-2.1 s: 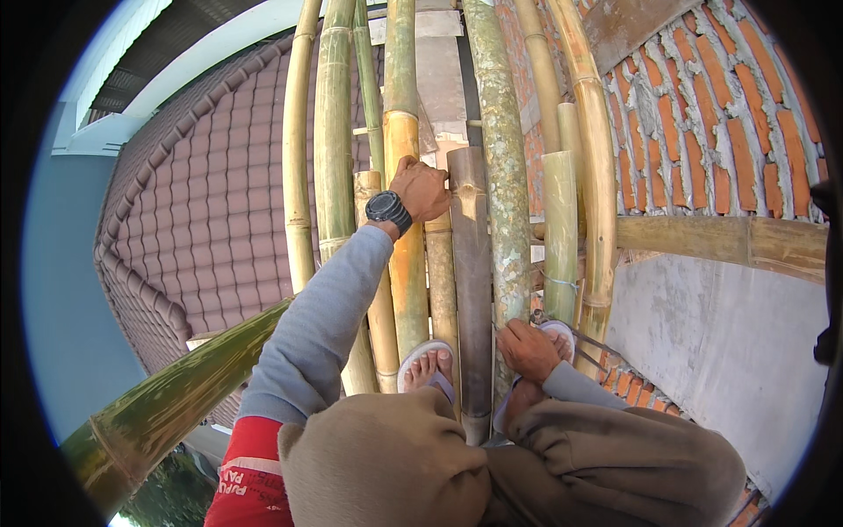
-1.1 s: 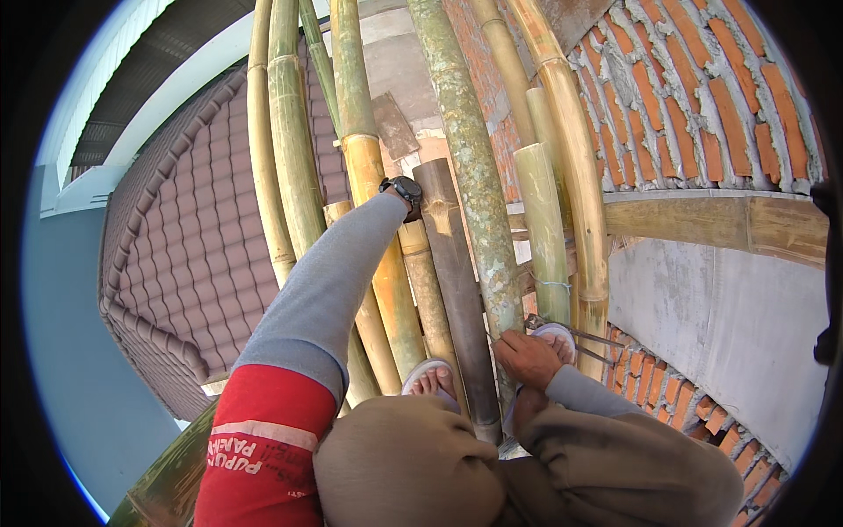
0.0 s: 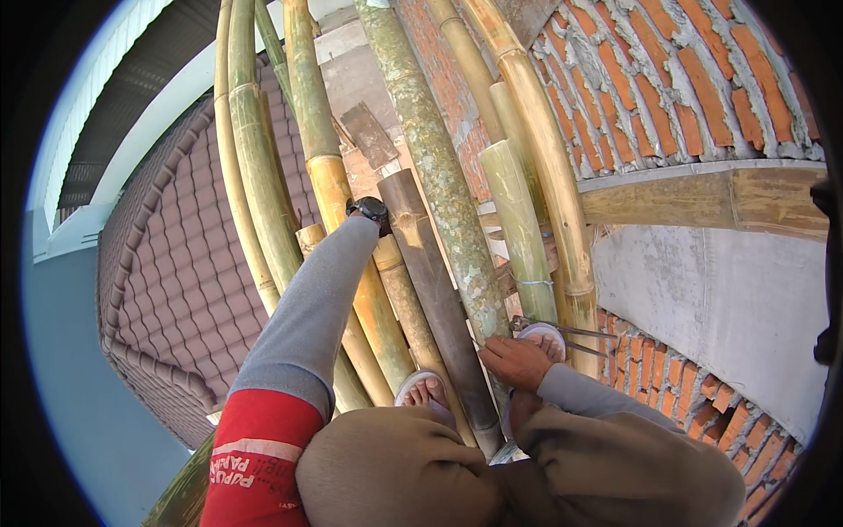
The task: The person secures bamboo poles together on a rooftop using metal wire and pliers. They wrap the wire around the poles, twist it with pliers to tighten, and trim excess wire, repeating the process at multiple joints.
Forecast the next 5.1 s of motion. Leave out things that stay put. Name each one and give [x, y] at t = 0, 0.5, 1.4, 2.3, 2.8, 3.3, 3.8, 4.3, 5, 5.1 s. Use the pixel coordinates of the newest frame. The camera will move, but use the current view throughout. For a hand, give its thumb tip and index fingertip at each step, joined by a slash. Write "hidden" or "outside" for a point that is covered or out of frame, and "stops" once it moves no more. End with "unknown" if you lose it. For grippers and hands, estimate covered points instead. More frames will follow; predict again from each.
folded metal tie wire: hidden hidden hidden hidden hidden hidden hidden hidden [565, 330] [569, 310]
left hand: [381, 233]/[376, 223] [360, 231]/[354, 218] [363, 233]/[354, 213] [377, 225]/[373, 217] [390, 228]/[385, 218] [387, 225]/[384, 219] [393, 225]/[377, 219] [396, 239]/[386, 217] [515, 388]/[529, 368] [492, 360]/[510, 359]
right hand: [491, 364]/[490, 358] [481, 367]/[482, 360] [484, 362]/[484, 356] [487, 355]/[491, 354] [490, 362]/[495, 360] [491, 376]/[495, 369] [492, 376]/[497, 372] [494, 372]/[496, 364] [608, 299]/[606, 302] [655, 257]/[649, 250]

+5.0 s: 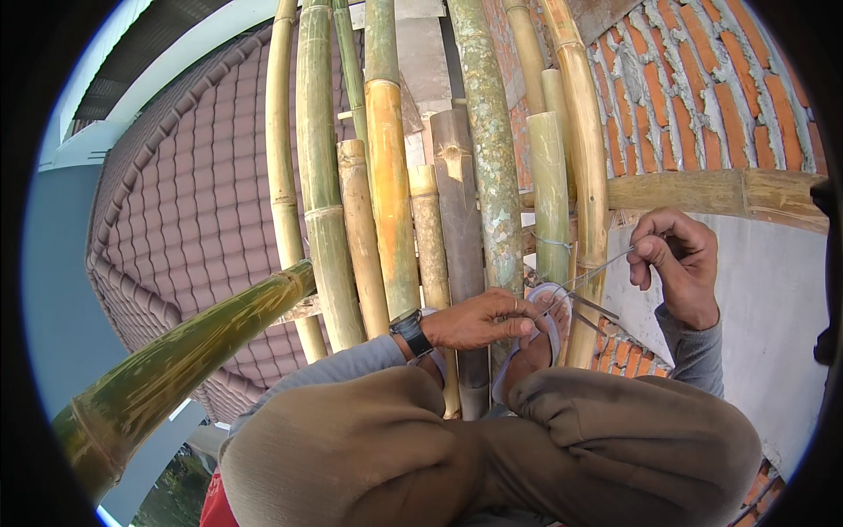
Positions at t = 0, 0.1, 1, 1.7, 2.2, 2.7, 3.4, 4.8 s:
long-handled metal pliers: [574, 300] [574, 300] [574, 300] [574, 300] [574, 300] [587, 260] [459, 150] [434, 151]
folded metal tie wire: [593, 271] [606, 240] [496, 242] [501, 284] [494, 244] [502, 246] [506, 246] [507, 262]
left hand: [536, 323]/[544, 315] [530, 275]/[537, 289] [469, 243]/[476, 246] [439, 287]/[443, 272] [432, 265]/[429, 252] [433, 267]/[433, 255] [440, 267]/[443, 255] [441, 280]/[443, 265]
right hand: [637, 243]/[634, 249] [682, 207]/[676, 204] [525, 248]/[529, 248] [503, 199]/[512, 197] [541, 178]/[540, 177] [593, 287]/[595, 265] [500, 136]/[481, 123] [469, 155]/[452, 150]

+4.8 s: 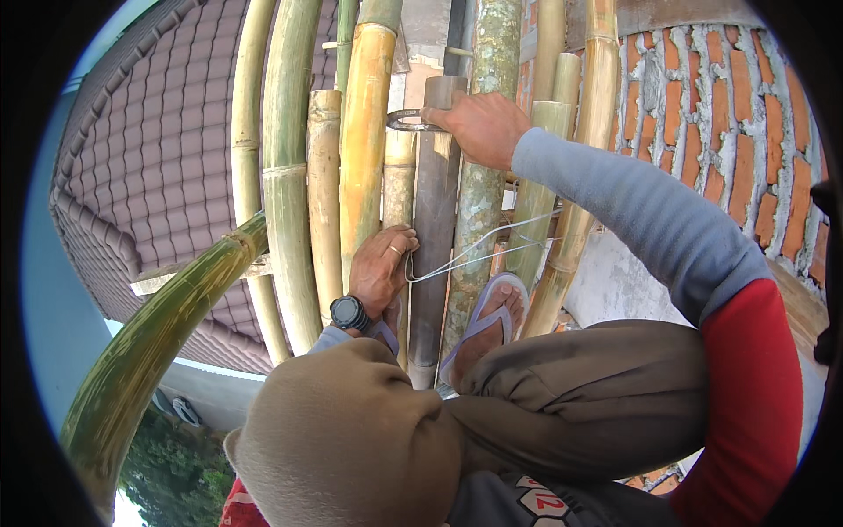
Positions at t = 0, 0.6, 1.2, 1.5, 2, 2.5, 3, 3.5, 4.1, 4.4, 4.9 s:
folded metal tie wire: [477, 250] [471, 233] [484, 244] [495, 253] [500, 270] [484, 281] [425, 252] [467, 305] [394, 251] [428, 281] [402, 246]
left hand: [403, 256]/[409, 242] [429, 277]/[433, 253] [460, 277]/[455, 262] [479, 254]/[456, 260] [476, 269]/[452, 267] [475, 290]/[476, 269] [485, 297]/[489, 274] [471, 320]/[460, 288] [373, 256]/[378, 243] [411, 261]/[422, 250] [403, 247]/[411, 228]

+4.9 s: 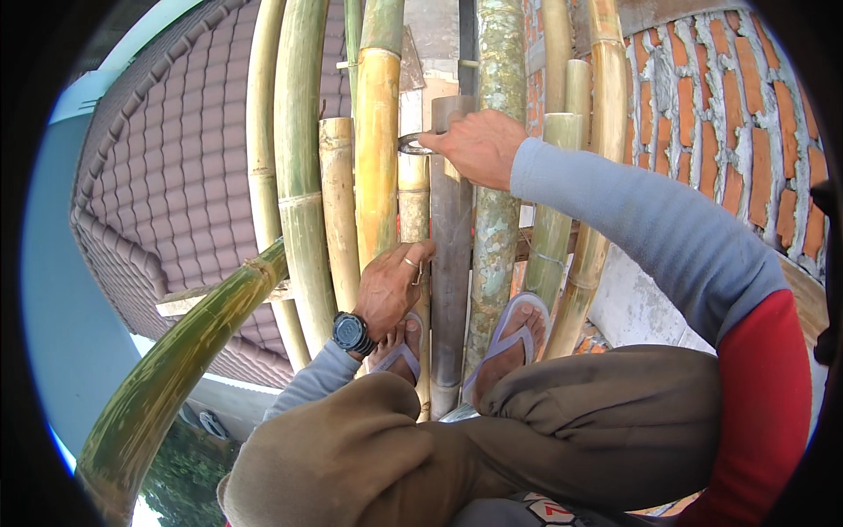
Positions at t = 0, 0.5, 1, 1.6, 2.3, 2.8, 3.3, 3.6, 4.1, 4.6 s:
long-handled metal pliers: [427, 144] [484, 126] [555, 275] [529, 229] [522, 231] [528, 233] stops
folded metal tie wire: [420, 270] [417, 286] [422, 283] [413, 257] [419, 251] [408, 240] [412, 253] [415, 252] stops
left hand: [421, 270]/[428, 252] [412, 271]/[421, 262] [429, 280]/[429, 264] [425, 255]/[428, 245] [412, 254]/[433, 250] [412, 248]/[419, 241] [410, 255]/[420, 251] [417, 251]/[424, 248] stops
right hand: [459, 150]/[443, 143] [556, 151]/[515, 102] [566, 318]/[577, 284] [554, 265]/[556, 230] [536, 264]/[547, 234] [443, 332]/[469, 286] [447, 332]/[470, 290] [447, 334]/[470, 292] [462, 334]/[471, 293] [474, 300]/[475, 293]

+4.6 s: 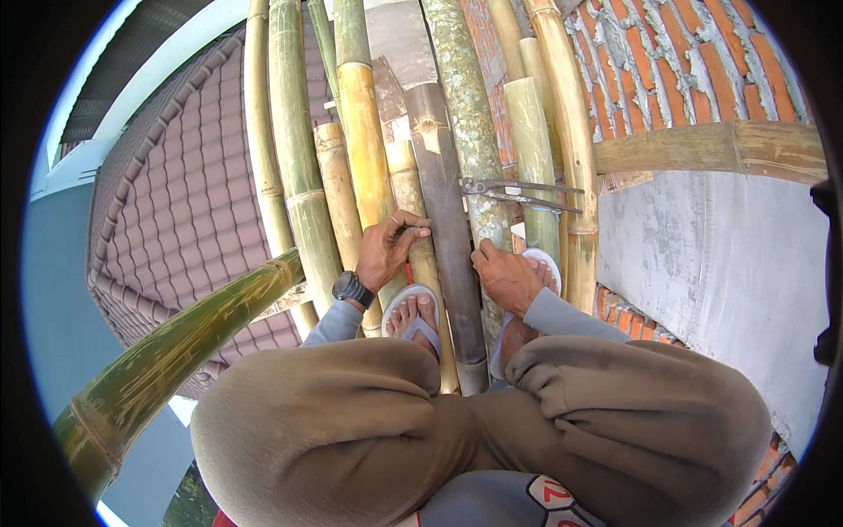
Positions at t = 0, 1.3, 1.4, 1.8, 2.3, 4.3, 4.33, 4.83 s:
long-handled metal pliers: [515, 192] [515, 192] [515, 192] [515, 192] [510, 199] [504, 269] [505, 271] [493, 263]
folded metal tie wire: [420, 229] [444, 240] [445, 237] [441, 236] [442, 237] [442, 244] [441, 246] [462, 247]
left hand: [421, 230]/[423, 224] [443, 243]/[439, 239] [442, 241]/[438, 237] [438, 238]/[433, 235] [442, 237]/[436, 233] [434, 245]/[431, 240] [433, 244]/[431, 239] [454, 252]/[452, 238]
right hand: [482, 271]/[482, 265] [486, 263]/[481, 251] [487, 262]/[483, 250] [485, 257]/[488, 249] [540, 216]/[530, 200] [531, 299]/[535, 297] [531, 300]/[537, 299] [516, 304]/[521, 299]

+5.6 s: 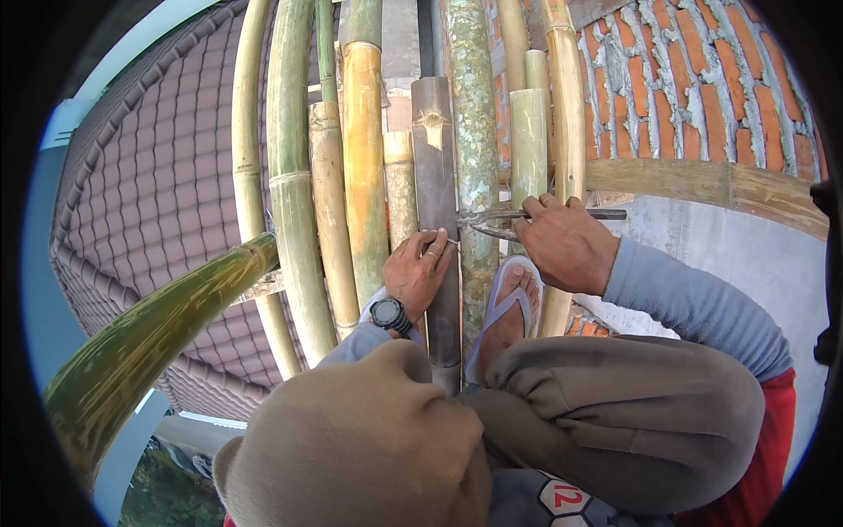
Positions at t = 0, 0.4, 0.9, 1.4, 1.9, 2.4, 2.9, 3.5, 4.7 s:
long-handled metal pliers: [519, 221] [450, 225] [447, 235] [454, 242] [459, 233] [449, 208] [448, 197] [506, 216] [497, 217]
right hand: [537, 256]/[533, 241] [466, 262]/[468, 232] [466, 259]/[465, 242] [472, 257]/[465, 242] [467, 256]/[473, 237] [453, 248]/[460, 218] [462, 240]/[465, 208] [505, 230]/[502, 206] [499, 228]/[501, 210]

